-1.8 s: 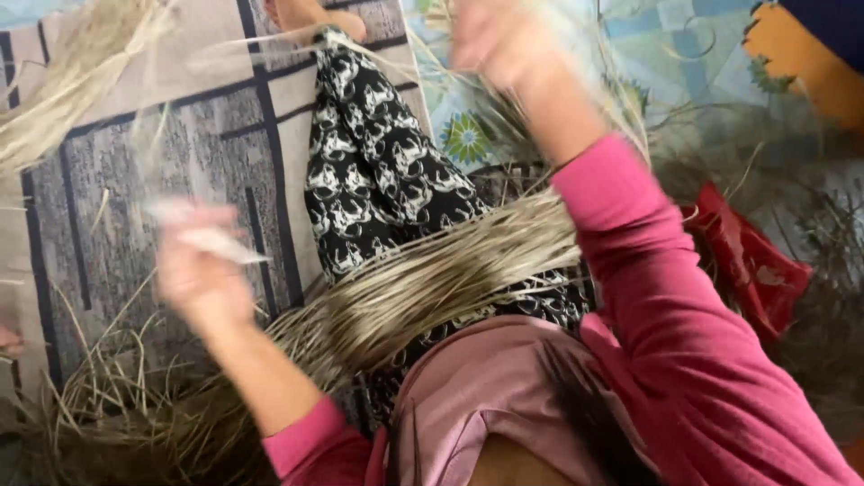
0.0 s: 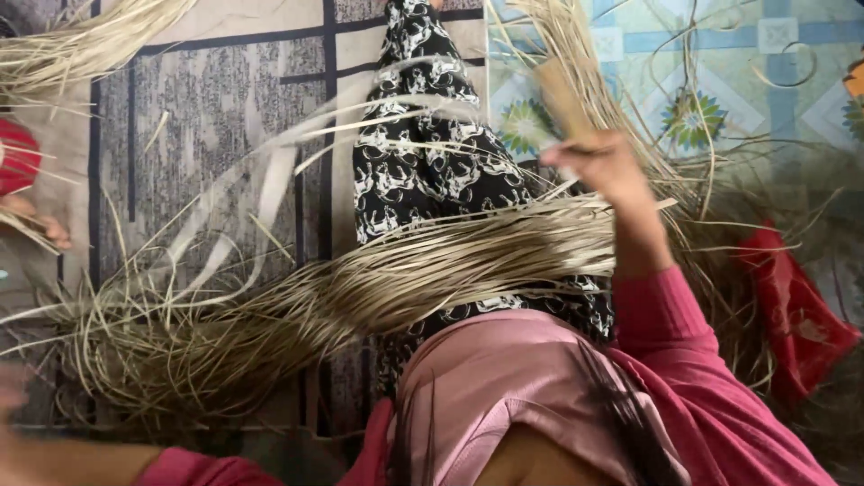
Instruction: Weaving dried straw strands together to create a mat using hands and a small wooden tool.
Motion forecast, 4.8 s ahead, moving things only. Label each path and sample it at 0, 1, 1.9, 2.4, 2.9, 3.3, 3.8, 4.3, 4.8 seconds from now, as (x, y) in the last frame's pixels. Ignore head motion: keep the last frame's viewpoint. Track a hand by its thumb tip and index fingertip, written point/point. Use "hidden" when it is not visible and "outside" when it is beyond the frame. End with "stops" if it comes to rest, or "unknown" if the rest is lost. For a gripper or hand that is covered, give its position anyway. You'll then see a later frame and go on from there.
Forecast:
flat wooden scraping tool: (567, 105) (544, 110) (545, 140) (465, 190) (586, 173) (492, 214) (520, 140) (577, 140) (446, 228)
small bunch of dried straw strands: (236, 203) (410, 206) (446, 179) (471, 237) (463, 205) (472, 239) (482, 213) (465, 200) (468, 257)
left hand: (53, 329)/(53, 343) (397, 228)/(403, 227) (434, 207)/(444, 202) (471, 247)/(471, 233) (441, 232)/(452, 250) (460, 241)/(474, 254) (467, 240)/(467, 245) (446, 242)/(444, 246) (466, 265)/(460, 272)
right hand: (554, 162)/(551, 156) (536, 106)/(547, 99) (516, 197)/(484, 206) (454, 208)/(471, 214) (569, 156)/(553, 147) (470, 206)/(477, 206) (498, 169)/(484, 193) (550, 166)/(505, 191) (444, 240)/(466, 236)

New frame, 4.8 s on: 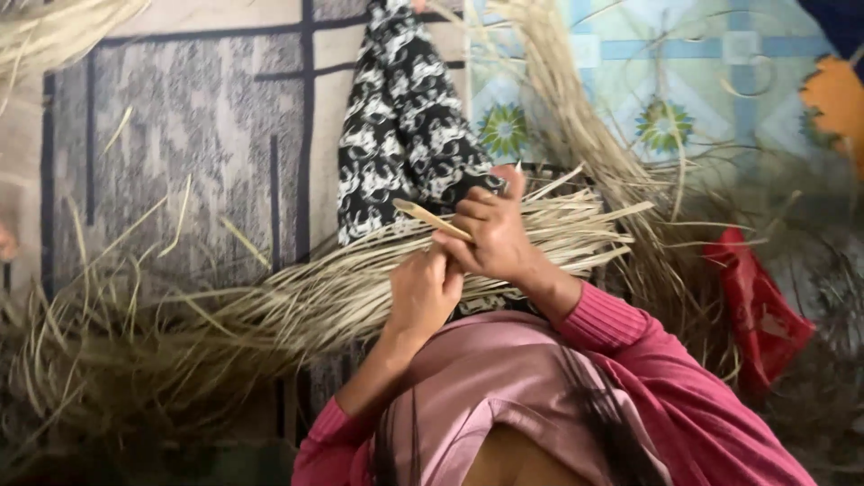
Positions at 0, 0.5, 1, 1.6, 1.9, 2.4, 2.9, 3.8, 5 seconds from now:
flat wooden scraping tool: (435, 223) (443, 169) (458, 175) (440, 143) (402, 189) (408, 237) (451, 207) (496, 161) (426, 170)
small bunch of dried straw strands: (456, 254) (461, 241) (464, 246) (441, 187) (444, 195) (464, 234) (451, 264) hidden (442, 177)
left hand: (454, 261)/(448, 269) (450, 257)/(454, 264) (461, 260)/(462, 267) (412, 229)/(430, 236) (415, 230)/(422, 245) (439, 281)/(445, 283) (409, 284)/(427, 275) outside (423, 214)/(428, 220)
right hand: (433, 234)/(454, 232) (437, 198)/(446, 199) (442, 200)/(457, 200) (467, 168)/(446, 187) (428, 230)/(424, 229) (443, 252)/(467, 290) (486, 220)/(493, 270) (506, 168)/(496, 201) (434, 200)/(437, 226)

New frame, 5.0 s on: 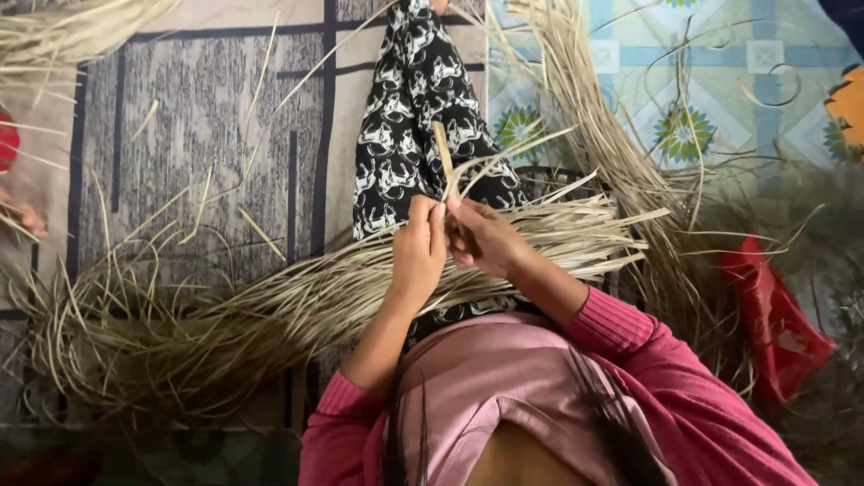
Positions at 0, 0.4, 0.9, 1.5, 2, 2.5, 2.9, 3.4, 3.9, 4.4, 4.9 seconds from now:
flat wooden scraping tool: (445, 165) (441, 165) (458, 168) (460, 150) (440, 173) (437, 194) (533, 134) (443, 154) (429, 179) (598, 57) (447, 161)
small bunch of dried straw strands: (462, 173) (468, 180) (473, 202) (485, 171) (482, 193) (497, 210) (499, 213) (481, 162) (495, 189) (503, 150) (503, 183)
left hand: (441, 209)/(445, 215) (445, 210)/(451, 216) (455, 225)/(452, 234) (438, 195)/(449, 204) (449, 222)/(458, 230) (465, 237)/(465, 254) (433, 237)/(431, 256) (450, 207)/(456, 218) (453, 208)/(455, 228) (406, 204)/(414, 214) (445, 190)/(443, 192)
right hand: (452, 196)/(454, 221) (461, 197)/(465, 226) (493, 185)/(507, 224) (476, 198)/(477, 205) (453, 208)/(458, 235) (474, 211)/(490, 253) (567, 162)/(534, 134) (457, 210)/(459, 209) (461, 188)/(470, 233) (613, 82)/(598, 131) (448, 176)/(446, 213)

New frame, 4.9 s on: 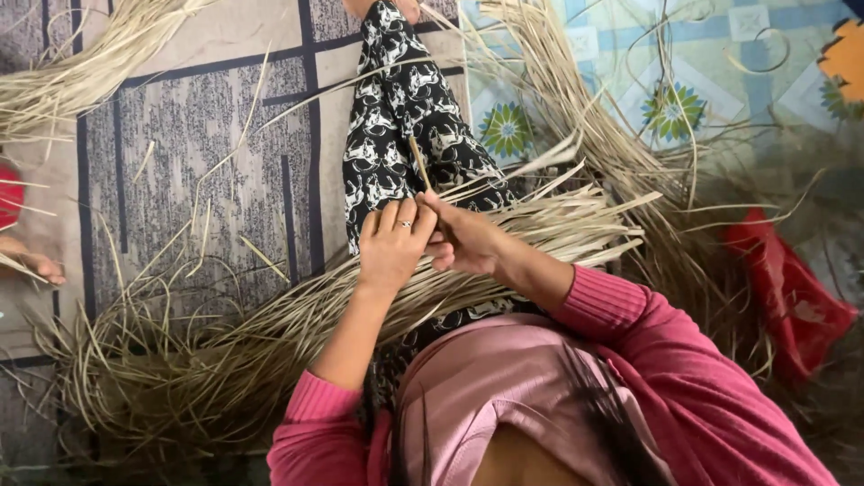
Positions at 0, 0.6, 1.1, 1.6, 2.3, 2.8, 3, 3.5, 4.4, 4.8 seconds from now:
flat wooden scraping tool: (423, 171) (444, 163) (471, 177) (432, 165) (541, 108) (417, 166) (419, 167) (579, 60) (547, 151) (478, 184)
small bunch of dried straw strands: (479, 188) (453, 197) (464, 178) (495, 170) (505, 179) (461, 178) (472, 175) (419, 124) (433, 177) (430, 160)
left hand: (422, 201)/(421, 202) (414, 217)/(417, 207) (414, 206)/(409, 195) (427, 209)/(428, 196) (426, 205)/(435, 197) (430, 205)/(443, 220) (444, 215)/(452, 234) (380, 196)/(391, 212) (407, 221)/(414, 219) (419, 205)/(421, 203)
right hand: (425, 187)/(428, 223) (478, 166)/(487, 197) (488, 186)/(487, 193) (446, 180)/(454, 216) (568, 126)/(573, 160) (442, 198)/(450, 212) (439, 189)/(442, 221) (566, 97)/(575, 121) (538, 204)/(561, 183) (498, 215)/(494, 222)

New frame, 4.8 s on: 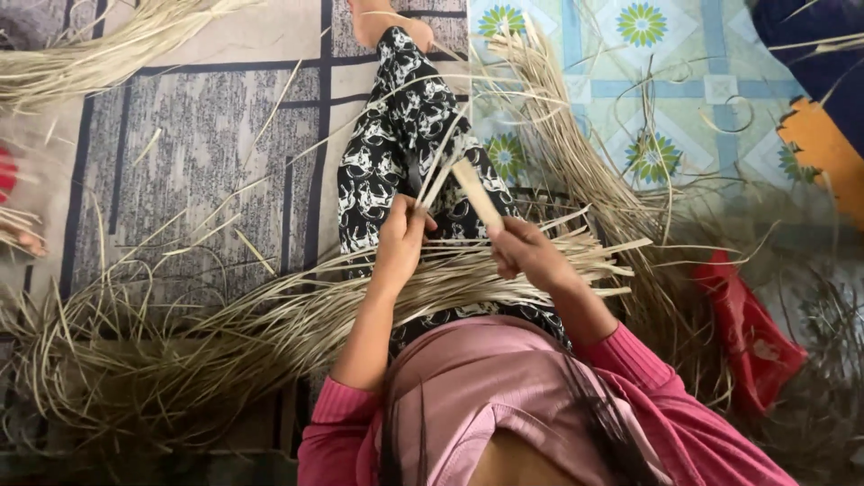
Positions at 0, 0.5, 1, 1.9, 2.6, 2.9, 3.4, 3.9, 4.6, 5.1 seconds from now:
flat wooden scraping tool: (479, 200) (455, 207) (446, 193) (629, 47) (422, 178) (444, 169) (435, 180) (435, 185) (435, 168) (584, 124)
small bunch of dried straw strands: (437, 171) (459, 164) (488, 194) (503, 158) (436, 156) (408, 158) (453, 182) (452, 216) (472, 179) (487, 195)
left hand: (422, 212)/(424, 211) (442, 211)/(440, 213) (458, 235)/(463, 248) (383, 207)/(389, 213) (424, 189)/(432, 200) (393, 190)/(403, 189) (443, 230)/(445, 233) (434, 244)/(436, 245) (450, 214)/(455, 224) (414, 229)/(416, 231)
right hand: (495, 230)/(491, 238) (471, 234)/(478, 249) (460, 219)/(464, 246) (667, 52)/(647, 108) (445, 202)/(446, 226) (446, 197)/(448, 223) (449, 217)/(449, 237) (460, 206)/(473, 240) (459, 200)/(463, 221) (587, 141)/(579, 142)

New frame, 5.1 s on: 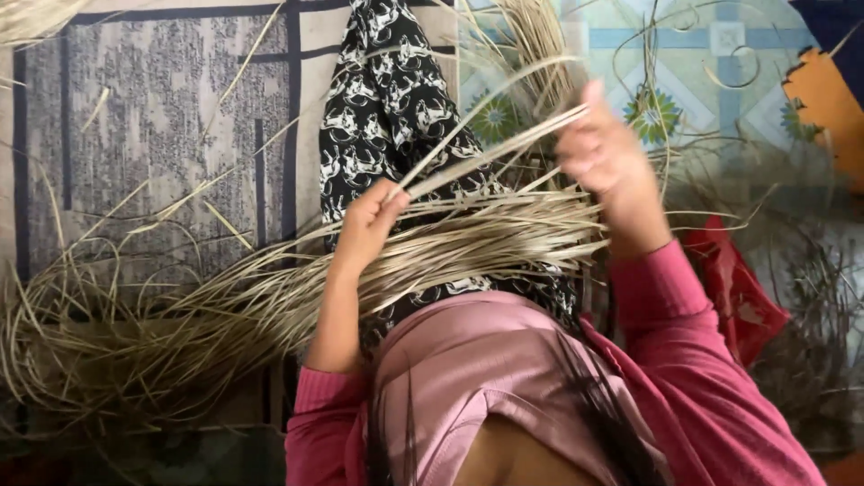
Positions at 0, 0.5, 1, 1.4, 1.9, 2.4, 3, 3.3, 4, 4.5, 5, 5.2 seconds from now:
flat wooden scraping tool: (589, 70) (485, 182) (460, 157) (436, 133) (657, 13) (498, 113) (422, 116) (420, 132) (557, 60) (422, 152) (416, 189) (414, 178)
small bunch of dried straw strands: (479, 155) (442, 146) (425, 105) (493, 173) (389, 122) (376, 85) (450, 131) (445, 150) (470, 164) (427, 132) (383, 133) (405, 139)
left hand: (399, 194)/(402, 196) (408, 185)/(405, 188) (398, 157)/(395, 147) (433, 216)/(428, 195) (143, 208)/(143, 213) (357, 140)/(360, 145) (420, 170)/(429, 184) (434, 187)/(433, 189) (393, 217)/(391, 221) (409, 170)/(413, 180) (359, 166)/(365, 166) (379, 175)/(388, 177)
right hand: (591, 91)/(583, 93) (512, 204)/(521, 191) (476, 202)/(478, 183) (454, 160)/(454, 183) (657, 18)/(663, 24) (546, 113)/(497, 132) (436, 152)/(441, 183) (439, 161)/(450, 197) (580, 88)/(572, 138) (492, 168)/(436, 192) (443, 214)/(454, 238) (435, 207)/(441, 226)

